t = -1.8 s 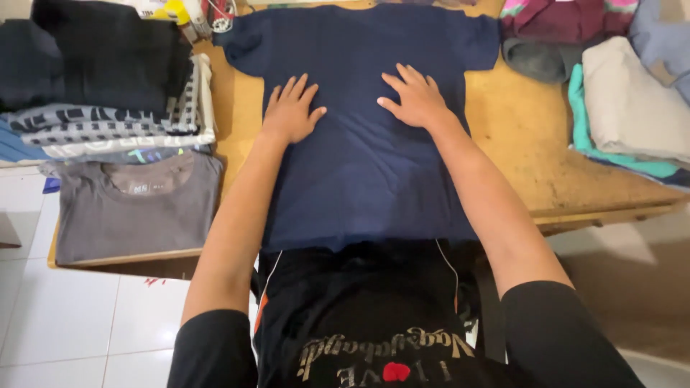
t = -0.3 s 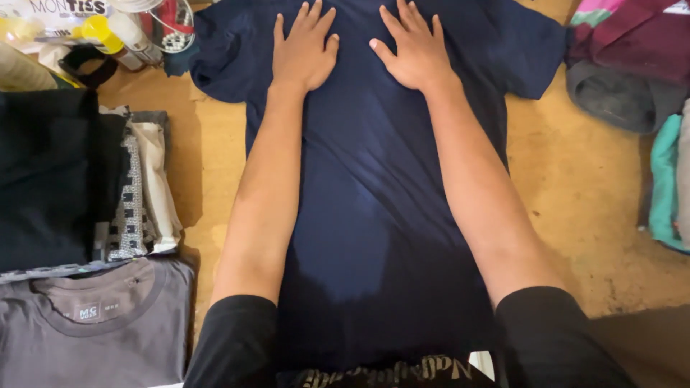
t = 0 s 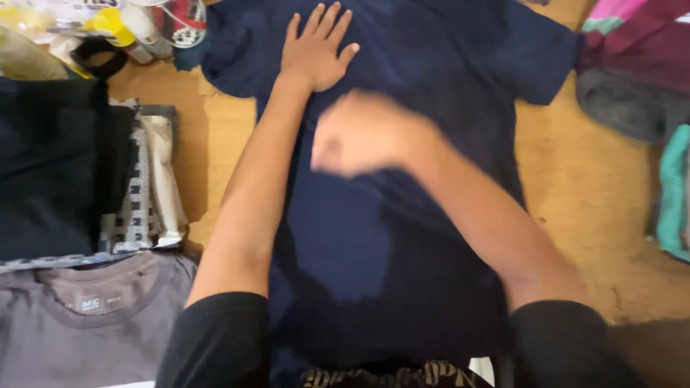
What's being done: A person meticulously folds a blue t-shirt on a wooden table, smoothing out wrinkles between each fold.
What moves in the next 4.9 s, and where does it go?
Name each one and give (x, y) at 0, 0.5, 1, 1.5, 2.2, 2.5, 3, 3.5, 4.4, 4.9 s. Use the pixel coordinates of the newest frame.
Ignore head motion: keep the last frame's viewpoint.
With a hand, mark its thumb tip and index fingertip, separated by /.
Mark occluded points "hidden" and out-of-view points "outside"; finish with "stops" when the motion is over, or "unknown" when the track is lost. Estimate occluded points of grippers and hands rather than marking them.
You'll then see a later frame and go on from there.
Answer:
left hand: (357, 43)/(349, 10) (360, 33)/outside (359, 32)/outside (363, 30)/outside (352, 149)/(328, 122) (334, 181)/(312, 138) (346, 278)/(338, 227) (342, 330)/(333, 272) (346, 303)/(335, 253) (366, 247)/(355, 218)
right hand: (321, 152)/(324, 155) (318, 338)/(278, 294) (310, 269)/(282, 234) (314, 366)/(279, 323) (423, 153)/(434, 116) (442, 168)/(458, 127) (408, 257)/(412, 210) (444, 299)/(451, 251) (457, 259)/(470, 217) (455, 203)/(473, 173)

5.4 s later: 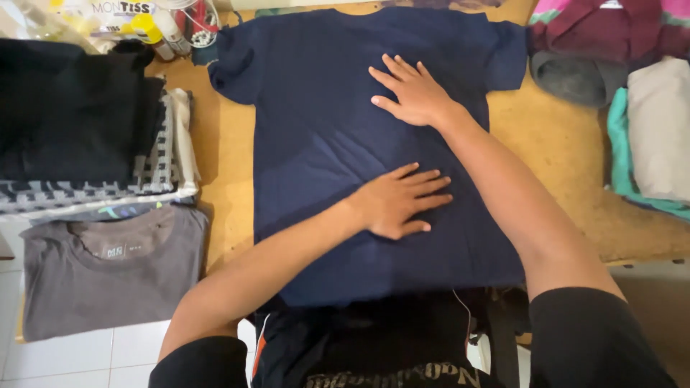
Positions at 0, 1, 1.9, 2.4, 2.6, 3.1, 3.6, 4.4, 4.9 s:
left hand: (430, 229)/(451, 197) (433, 242)/(454, 194) (429, 203)/(437, 159) (313, 44)/(306, 27) (304, 46)/(287, 26) (305, 46)/(288, 23) (305, 45)/(288, 22) (306, 46)/(288, 23) (303, 49)/(290, 31)
right hand: (375, 98)/(372, 68) (312, 43)/(310, 15) (423, 31)/(426, 7) (412, 33)/(426, 12) (415, 38)/(424, 16) (355, 75)/(354, 68) (321, 265)/(284, 220) (366, 99)/(371, 64) (453, 41)/(467, 20)

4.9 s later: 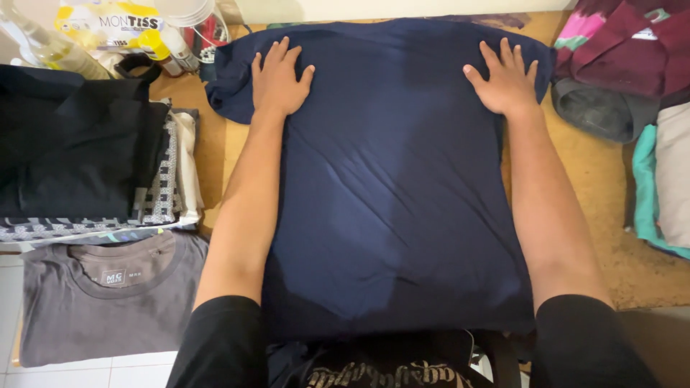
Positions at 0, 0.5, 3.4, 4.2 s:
navy blue t-shirt: (394, 167) (383, 169) (425, 183) (420, 184)
left hand: (310, 66)/(298, 45) (246, 61)/(214, 44) unknown
right hand: (468, 66)/(483, 42) (469, 65)/(484, 41) (409, 355)/(419, 332) (372, 198)/(374, 182)

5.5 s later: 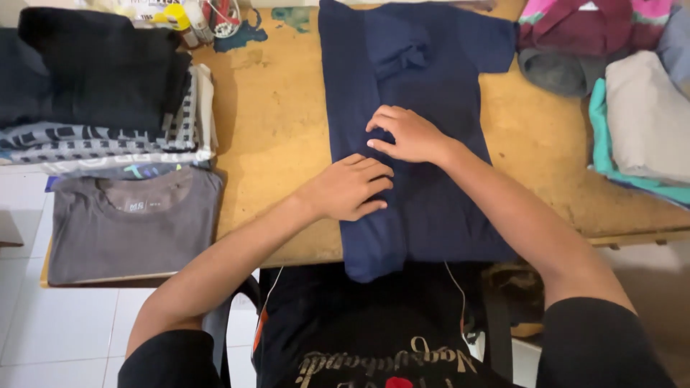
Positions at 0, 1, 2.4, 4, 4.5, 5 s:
navy blue t-shirt: (410, 131) (401, 119) stops
left hand: (387, 207)/(389, 188) (388, 237)/(406, 196) (387, 220)/(391, 177) unknown
right hand: (372, 142)/(371, 131) (340, 90)/(327, 61) (336, 96)/(324, 64) (313, 115)/(309, 85) (312, 115)/(305, 83) (318, 119)/(309, 86)

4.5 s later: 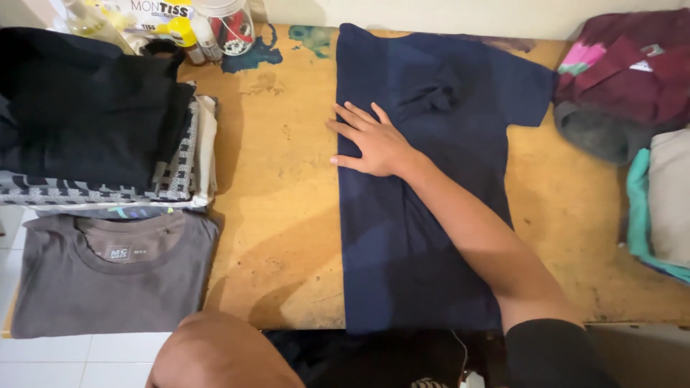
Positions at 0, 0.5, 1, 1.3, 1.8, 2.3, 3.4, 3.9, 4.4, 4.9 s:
right hand: (332, 162)/(327, 123) (338, 165)/(331, 126) (340, 160)/(333, 121) (343, 215)/(339, 163) (342, 145)/(346, 94) (343, 65)/(348, 36) (430, 89)/(430, 71) (429, 117)/(423, 103) (434, 98)/(444, 97) (411, 86)/(419, 59)

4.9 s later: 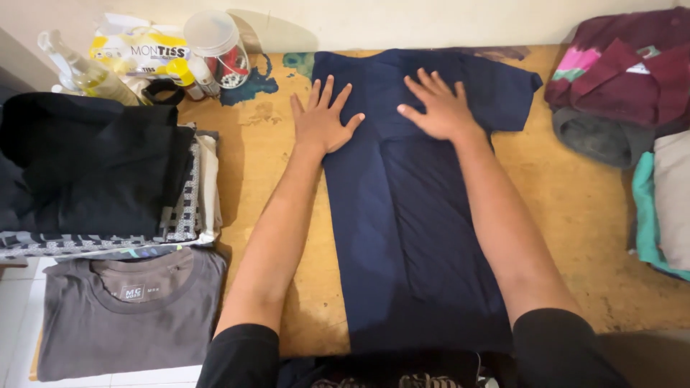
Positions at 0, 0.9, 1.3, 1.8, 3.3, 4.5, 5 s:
left hand: (364, 113)/(349, 84) (338, 78)/(324, 52) (316, 75)/(303, 53) (338, 77)/(323, 57) (380, 239)/(353, 197) (345, 378)/(363, 353) (341, 216)/(335, 193)
right hand: (399, 105)/(406, 77) (434, 81)/(444, 68) (435, 81)/(444, 69) (429, 76)/(443, 59) (397, 192)/(416, 161) (401, 209)/(418, 172) (386, 222)/(388, 214)

